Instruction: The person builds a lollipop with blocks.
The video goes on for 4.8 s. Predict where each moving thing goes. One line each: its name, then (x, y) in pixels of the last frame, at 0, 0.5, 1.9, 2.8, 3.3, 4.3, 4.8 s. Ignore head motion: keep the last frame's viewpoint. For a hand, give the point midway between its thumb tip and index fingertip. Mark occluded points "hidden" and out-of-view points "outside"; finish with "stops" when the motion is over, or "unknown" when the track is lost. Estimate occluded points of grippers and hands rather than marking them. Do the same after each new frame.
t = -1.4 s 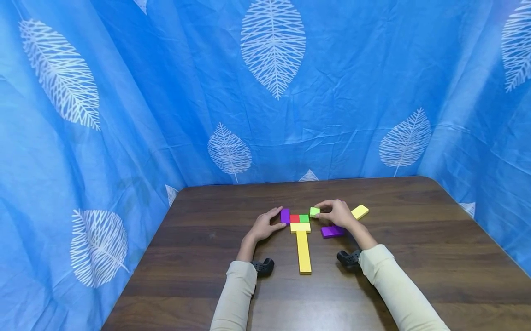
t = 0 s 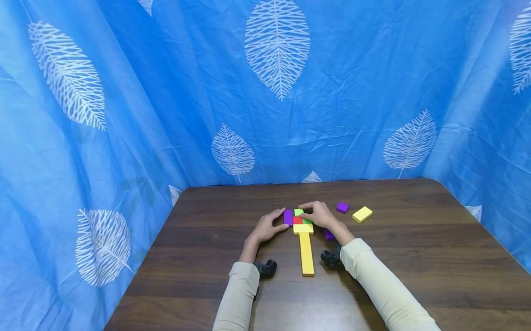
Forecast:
small purple square block: (342, 208) (342, 208) (342, 207) (339, 206) (316, 204) (306, 212) (306, 213)
right hand: (301, 212) (300, 213) (346, 204) (344, 206) (320, 204) (310, 212) (310, 212)

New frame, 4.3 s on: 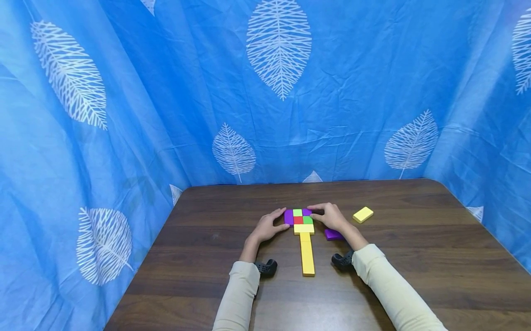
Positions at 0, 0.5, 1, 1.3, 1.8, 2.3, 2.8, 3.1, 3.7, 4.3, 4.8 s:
purple rectangular block: (335, 234) (335, 234) (335, 234) (335, 234) (336, 234) (334, 226) (316, 195) (307, 197) (303, 204) stops
right hand: (311, 212) (310, 212) (324, 216) (338, 224) (344, 234) (340, 227) (321, 198) (313, 198) (309, 203) stops

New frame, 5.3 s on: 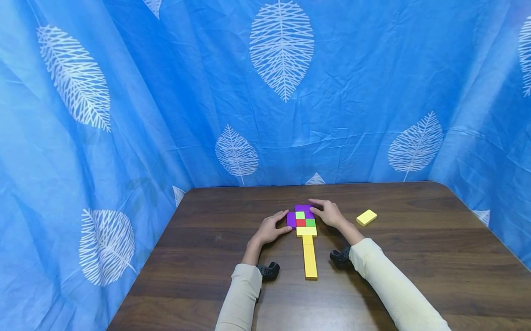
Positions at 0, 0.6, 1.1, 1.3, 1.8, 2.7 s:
yellow rectangular block: (366, 218) (366, 218) (366, 218) (366, 217) (357, 214) (321, 218)
right hand: (312, 205) (358, 204) (372, 218) (372, 219) (362, 215) (326, 219)

